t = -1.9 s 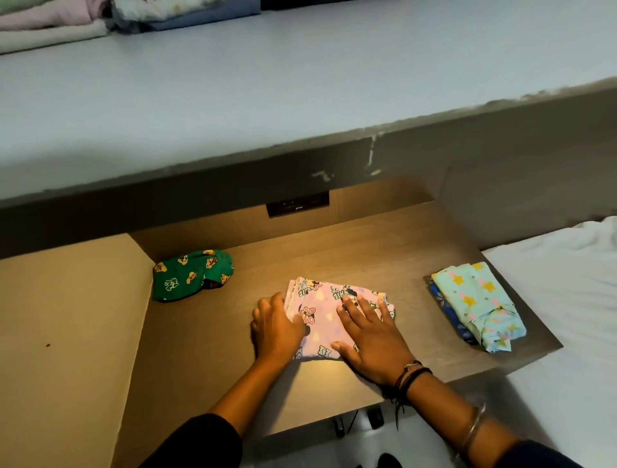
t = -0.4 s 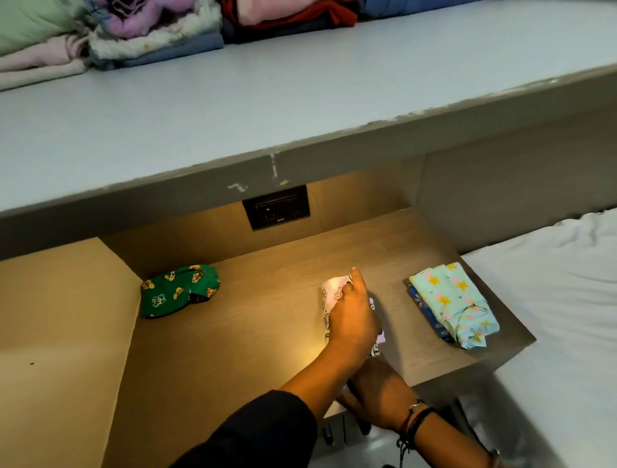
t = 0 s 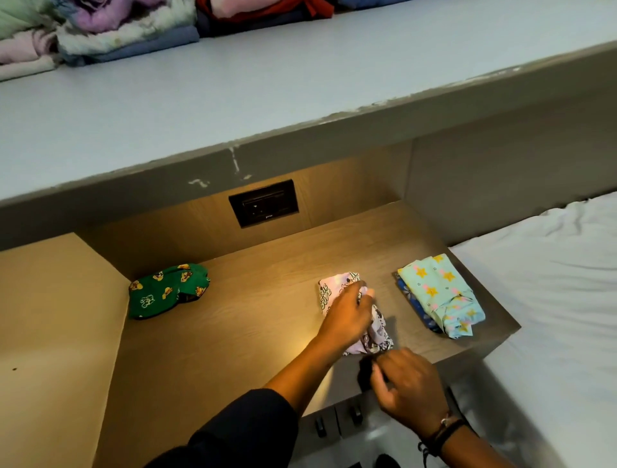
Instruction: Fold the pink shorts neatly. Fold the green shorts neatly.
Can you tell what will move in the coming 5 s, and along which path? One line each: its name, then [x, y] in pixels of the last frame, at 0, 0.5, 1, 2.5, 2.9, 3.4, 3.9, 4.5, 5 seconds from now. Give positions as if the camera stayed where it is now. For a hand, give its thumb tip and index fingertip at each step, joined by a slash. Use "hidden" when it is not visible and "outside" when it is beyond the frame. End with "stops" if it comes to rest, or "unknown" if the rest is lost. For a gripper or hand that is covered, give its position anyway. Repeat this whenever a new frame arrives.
pink cartoon-print shorts: [355, 313] [346, 312] [379, 291] [429, 297] stops
green cartoon-print shorts: [168, 289] [168, 289] [168, 289] [168, 289] [168, 289] [172, 285] [204, 330] [228, 316] [235, 295]
left hand: [371, 291]/[367, 282] [338, 299]/[333, 313] [350, 276]/[361, 281] [333, 264]/[326, 280] [148, 318]/[133, 303] [139, 330]/[139, 328] [179, 316]/[181, 317] [213, 294]/[201, 265] [221, 266]/[222, 247]
right hand: [379, 362]/[383, 370] [355, 312]/[366, 311] [390, 288]/[388, 291] [388, 280]/[386, 258] [210, 305]/[207, 282] [188, 289]/[187, 286] [224, 320]/[220, 315] [222, 278]/[211, 276] [238, 249]/[214, 246]

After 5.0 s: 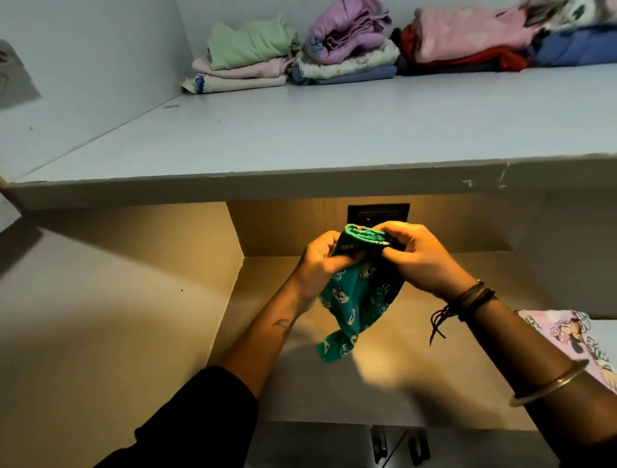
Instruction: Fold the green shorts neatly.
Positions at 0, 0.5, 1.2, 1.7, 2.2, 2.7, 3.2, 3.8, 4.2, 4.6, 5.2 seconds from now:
green cartoon-print shorts: [359, 288] [361, 274] [377, 295] [364, 334] [371, 341] [406, 342] [416, 346] [408, 343] [410, 340] [436, 340] [426, 350]
left hand: [361, 259]/[358, 244] [338, 283]/[349, 271] [374, 352]/[379, 332] [297, 332]/[303, 328] [306, 335]/[302, 332] [380, 304]/[382, 301] [406, 311]/[401, 306] [381, 333]/[378, 344] [406, 319]/[398, 325] [437, 322]/[441, 339] [422, 334]/[414, 339]
right hand: [379, 249]/[365, 240] [405, 222]/[398, 225] [395, 217]/[383, 216] [443, 328]/[440, 326] [343, 363]/[347, 323] [386, 347]/[393, 317] [479, 349]/[482, 332] [392, 372]/[392, 330] [410, 377]/[415, 333] [451, 374]/[445, 348] [436, 363]/[438, 359]

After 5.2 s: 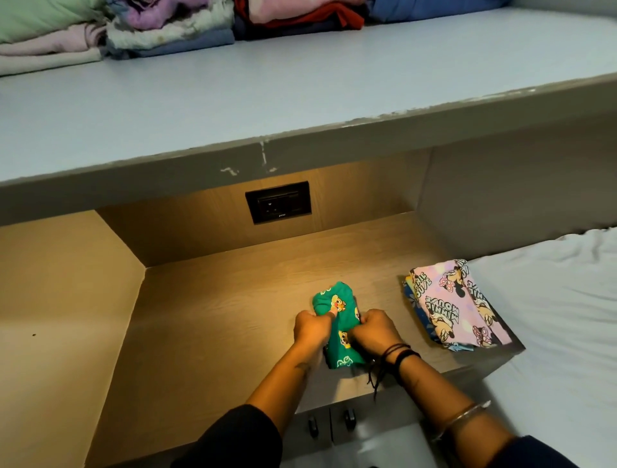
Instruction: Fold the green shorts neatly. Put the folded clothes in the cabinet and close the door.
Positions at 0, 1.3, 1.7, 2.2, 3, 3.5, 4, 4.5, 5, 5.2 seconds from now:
pink cartoon-print shorts: [457, 304] [434, 296] [421, 318] [531, 398] outside outside [499, 6] outside stops
green cartoon-print shorts: [340, 325] [458, 301] [446, 321] [594, 396] outside outside outside outside stops
stack of folded star-print and blue clothes: [416, 303] [433, 337] [396, 296] [411, 284] [483, 42] [491, 36] [484, 39] [469, 24] stops
left hand: [333, 312]/[328, 317] [456, 282]/[441, 288] [440, 308]/[425, 301] outside/[499, 360] outside outside outside outside unknown
right hand: [348, 337]/[350, 331] [455, 276]/[444, 285] [444, 302]/[428, 303] outside outside outside outside outside unknown

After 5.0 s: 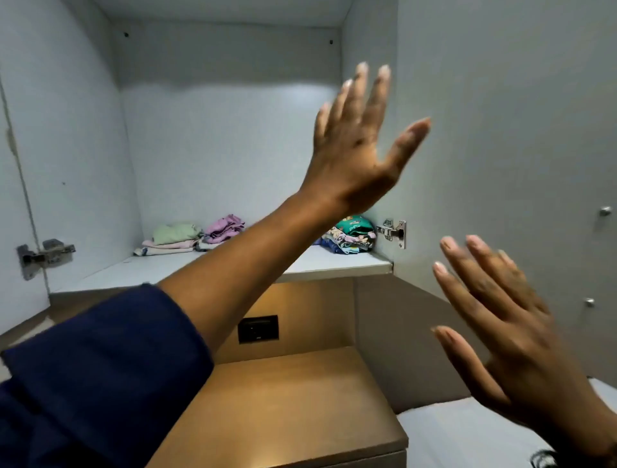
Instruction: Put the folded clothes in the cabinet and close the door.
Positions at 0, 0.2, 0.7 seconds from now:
grey wood-grain cabinet door with black handle: [506, 159] [506, 159] [437, 110]
left hand: [418, 125]/[384, 71] outside outside
right hand: [436, 317]/[438, 258] [608, 339]/outside outside

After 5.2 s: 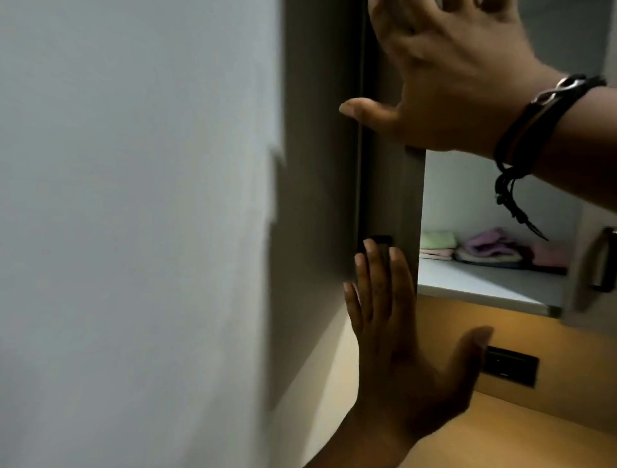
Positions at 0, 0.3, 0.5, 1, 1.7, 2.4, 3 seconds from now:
grey wood-grain cabinet door with black handle: [390, 164] [443, 167] [455, 155] [446, 152] [441, 169] [436, 157] [434, 179]
left hand: [479, 324]/[395, 247] [540, 319]/[493, 250] [573, 301]/[531, 238] [556, 290]/[521, 233] [552, 284]/[521, 234] [563, 294]/[519, 240] [555, 286]/[518, 233]
right hand: [355, 98]/outside [492, 121]/[533, 22] [528, 143]/[551, 62] [518, 166]/[530, 106] [511, 170]/[528, 114] [549, 212]/[552, 163] [509, 186]/[527, 136]

